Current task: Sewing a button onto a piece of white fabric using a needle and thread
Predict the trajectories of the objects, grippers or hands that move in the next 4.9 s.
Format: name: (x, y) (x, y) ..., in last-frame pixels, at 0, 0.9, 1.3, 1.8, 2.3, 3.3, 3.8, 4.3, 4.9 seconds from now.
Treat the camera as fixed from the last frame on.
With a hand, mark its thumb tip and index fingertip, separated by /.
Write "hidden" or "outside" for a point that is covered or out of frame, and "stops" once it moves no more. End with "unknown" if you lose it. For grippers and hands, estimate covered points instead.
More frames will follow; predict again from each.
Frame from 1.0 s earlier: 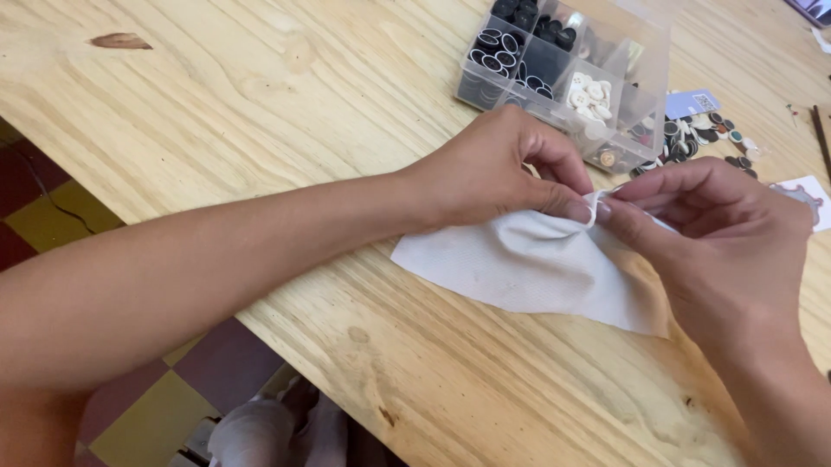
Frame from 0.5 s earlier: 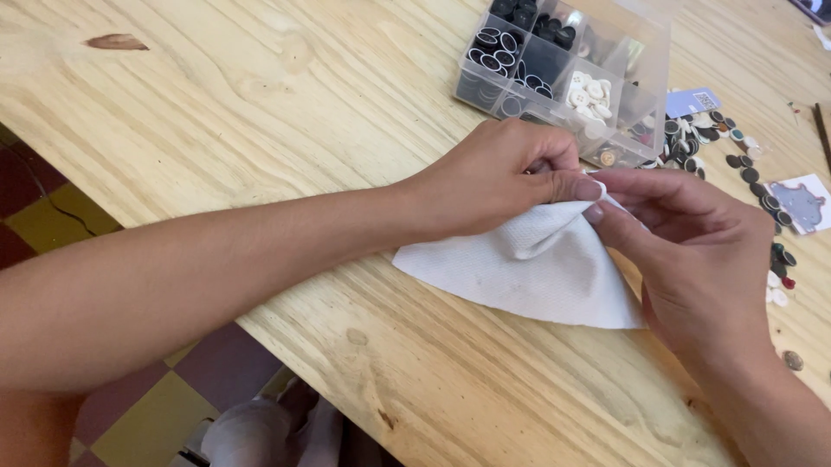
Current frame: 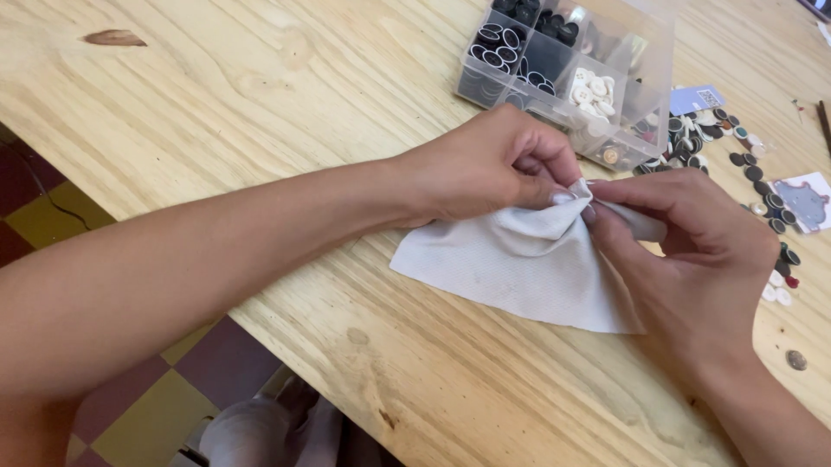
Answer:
white fabric piece: (539, 263) (550, 279) (553, 281) (550, 280) (545, 279) (557, 273) (557, 273) (552, 273) (543, 281)
left hand: (569, 199)/(580, 198) (586, 212)/(546, 214) (590, 223)/(543, 211) (579, 215)/(552, 212) (587, 206)/(557, 208) (580, 198)/(568, 207) (578, 199)/(569, 212) (594, 217)/(566, 215) (592, 227)/(546, 210)

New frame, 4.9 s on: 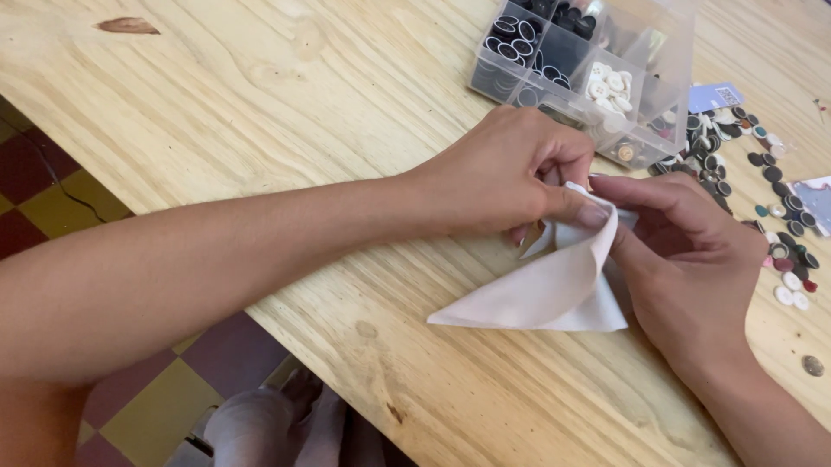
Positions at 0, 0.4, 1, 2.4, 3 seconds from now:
left hand: (608, 226)/(561, 208) (588, 237)/(564, 216) (588, 210)/(568, 208) (603, 201)/(572, 202) (580, 193)/(577, 198)
right hand: (597, 206)/(605, 178) (590, 211)/(602, 178) (594, 209)/(602, 178) (602, 208)/(622, 171) (596, 210)/(621, 172)

